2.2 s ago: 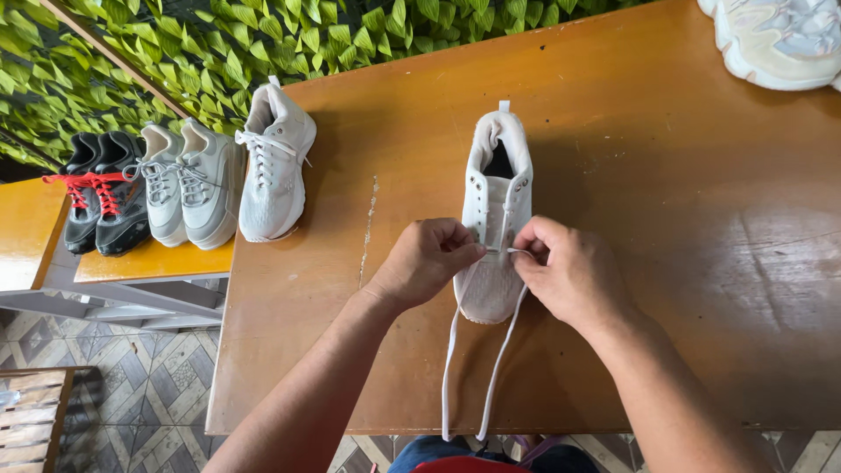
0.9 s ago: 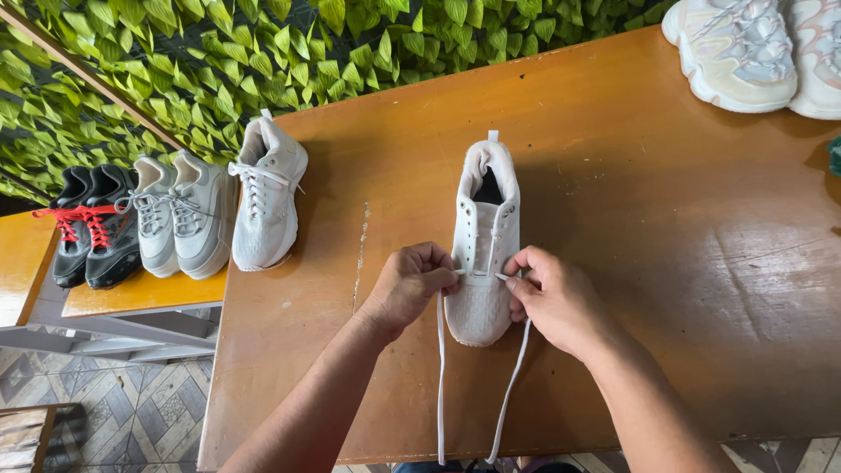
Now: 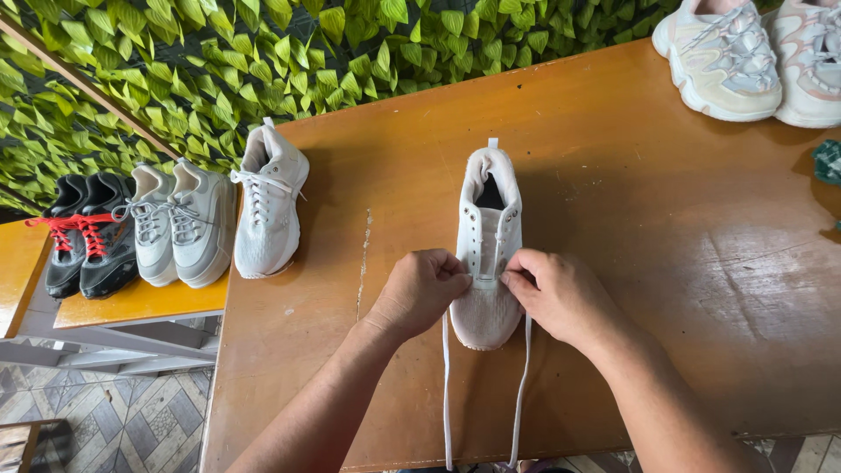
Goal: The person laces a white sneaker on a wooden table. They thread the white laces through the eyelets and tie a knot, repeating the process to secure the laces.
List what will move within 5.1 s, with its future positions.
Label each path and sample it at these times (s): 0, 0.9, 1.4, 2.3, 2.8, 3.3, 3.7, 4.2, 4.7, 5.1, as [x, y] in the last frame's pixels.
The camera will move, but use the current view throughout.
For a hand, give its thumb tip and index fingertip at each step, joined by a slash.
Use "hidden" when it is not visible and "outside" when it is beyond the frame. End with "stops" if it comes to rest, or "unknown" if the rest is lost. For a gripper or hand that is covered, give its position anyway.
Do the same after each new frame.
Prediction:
white shoelace: [485, 277] [483, 270] [486, 267] [485, 259] [475, 293] [496, 327] [508, 376] [503, 376] [490, 323] [490, 323]
left hand: [463, 284]/[456, 284] [453, 274]/[446, 272] [459, 275]/[453, 278] outside outside outside outside outside outside outside
right hand: [509, 277]/[514, 283] [508, 269]/[514, 270] [513, 273]/[516, 282] [470, 461]/[473, 465] outside outside outside outside outside outside

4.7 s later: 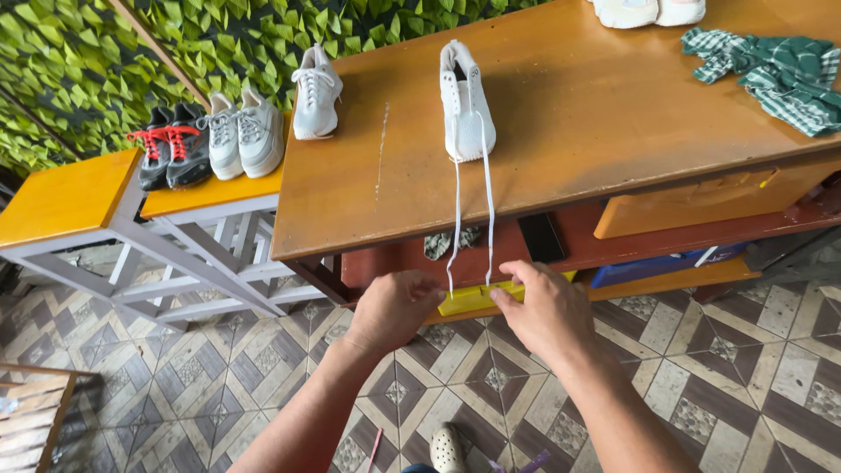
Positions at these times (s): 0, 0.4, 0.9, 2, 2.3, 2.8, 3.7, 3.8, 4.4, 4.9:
white shoelace: [469, 116] [469, 116] [469, 116] [473, 111] [473, 116] [468, 99] [474, 98] [473, 100] [477, 98] [471, 93]
left hand: [440, 296]/[433, 289] [410, 197]/[409, 203] [452, 122]/[446, 128] [460, 118]/[455, 124] [468, 141]/[461, 154] [485, 127]/[470, 128] [434, 123]/[437, 131] [427, 126]/[430, 139] [407, 114]/[408, 132] [430, 103]/[429, 118]
right hand: [496, 291]/[508, 268] [467, 200]/[474, 181] [489, 119]/[490, 102] [476, 125]/[478, 82] [491, 131]/[497, 131] [487, 120]/[473, 121] [500, 111]/[505, 121] [508, 113]/[515, 122] [506, 85]/[502, 73] [503, 88]/[502, 102]

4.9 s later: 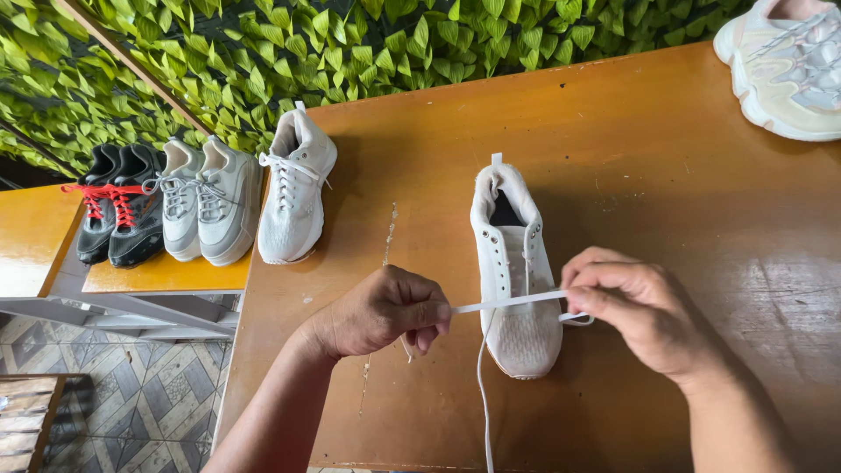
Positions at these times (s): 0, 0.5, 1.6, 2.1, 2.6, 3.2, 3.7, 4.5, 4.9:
white shoelace: [518, 301] [524, 290] [528, 297] [496, 294] [529, 292] [513, 293] stops
left hand: [446, 310]/[442, 330] [414, 275]/[416, 296] [507, 315]/[497, 327] [469, 300]/[460, 314] [494, 267]/[498, 263] [493, 285]/[487, 276] [487, 285]/[490, 276] [492, 295]/[489, 290] [415, 296]/[412, 297]
right hand: [575, 294]/[569, 310] [620, 262]/[624, 275] [514, 313]/[507, 309] [478, 302]/[481, 304] [539, 282]/[540, 281] [518, 295]/[531, 292] [518, 282]/[527, 283] [512, 280]/[514, 278] [525, 279]/[516, 275]

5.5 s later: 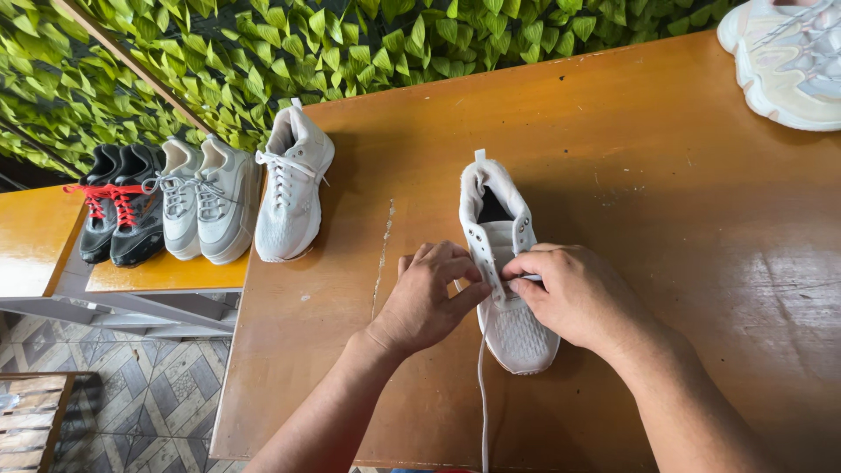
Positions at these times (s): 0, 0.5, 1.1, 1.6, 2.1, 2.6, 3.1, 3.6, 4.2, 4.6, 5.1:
white sneaker: [506, 263] [502, 261] [501, 263] [499, 261] [497, 260] [486, 260] [483, 260] [479, 258] [480, 265] [485, 273] [485, 273]
white shoelace: [506, 288] [501, 286] [502, 290] [496, 287] [497, 284] [484, 284] [476, 285] [469, 284] [471, 292] [468, 294] [475, 305]
left hand: [483, 295]/[477, 286] [400, 296]/[392, 303] [479, 295]/[471, 291] [363, 277]/[364, 289] [464, 285]/[457, 277] [421, 285]/[413, 286] [367, 264]/[365, 272] [389, 261]/[381, 264] [435, 304]/[432, 310] [440, 303]/[441, 323] [461, 319]/[468, 300]
right hand: [513, 281]/[507, 274] [517, 275]/[509, 275] [515, 278]/[506, 274] [518, 279]/[502, 271] [513, 286]/[497, 267] [502, 286]/[486, 259] [498, 313]/[480, 255] [490, 311]/[481, 253] [478, 321]/[488, 281] [457, 339]/[467, 326] [497, 312]/[502, 340]

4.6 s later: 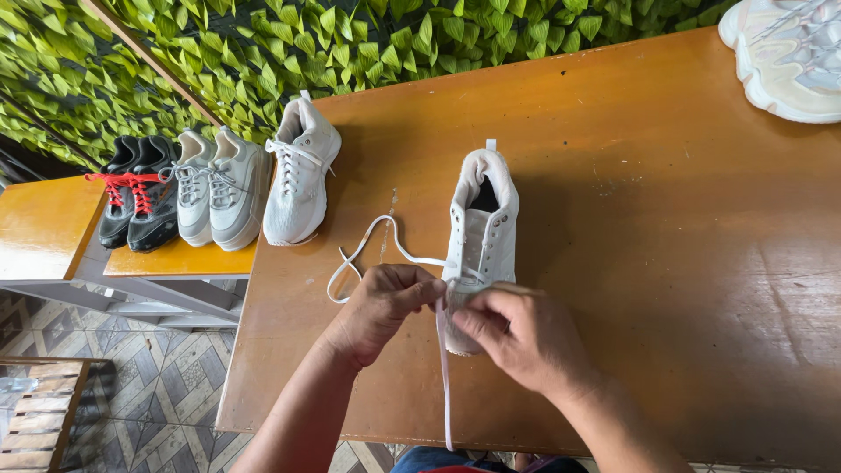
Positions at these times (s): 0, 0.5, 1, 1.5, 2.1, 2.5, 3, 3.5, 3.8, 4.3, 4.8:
white shoelace: [465, 277] [471, 287] [481, 279] [486, 276] [482, 288] [471, 269] [475, 291] [440, 274] [452, 279] [468, 281] [468, 280]
left hand: [439, 287]/[440, 307] [458, 302]/[466, 284] [466, 278]/[472, 285] [471, 289]/[480, 287] [440, 314]/[443, 320] [481, 281]/[483, 264] [435, 344]/[433, 356] [430, 274]/[442, 291] [445, 298]/[459, 309] [424, 308]/[433, 301] [443, 312]/[444, 311]
right hand: [455, 320]/[465, 309] [493, 295]/[498, 322] [451, 305]/[461, 326] [490, 284]/[475, 273] [630, 205]/[611, 215] [492, 252]/[485, 258] [570, 212]/[552, 233] [453, 274]/[441, 256] [465, 267]/[446, 275] [516, 238]/[503, 234] [522, 230]/[506, 226]

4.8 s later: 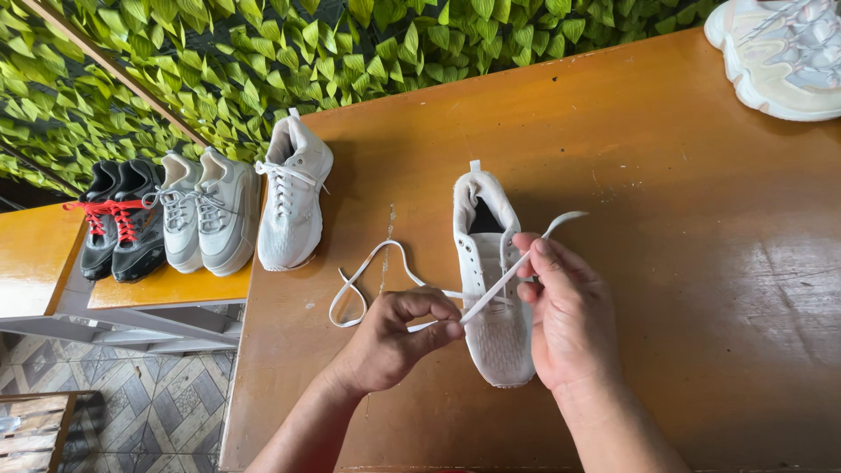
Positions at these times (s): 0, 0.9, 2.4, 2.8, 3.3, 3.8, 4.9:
white sneaker: [491, 275] [491, 275] [503, 272] stops
white shoelace: [486, 300] [490, 285] [500, 290] [509, 296] stops
left hand: [460, 332]/[461, 331] [478, 298]/[488, 287] [495, 288]/[494, 281] [502, 285]/[501, 280] [503, 287]/[507, 280] [509, 292]/[506, 284] [504, 307]/[501, 298]
right hand: [538, 244]/[520, 240] [505, 280]/[485, 273] [542, 281]/[511, 262] [537, 276]/[527, 268] [532, 278]/[527, 262] [529, 285]/[537, 280] [557, 270]/[562, 253]

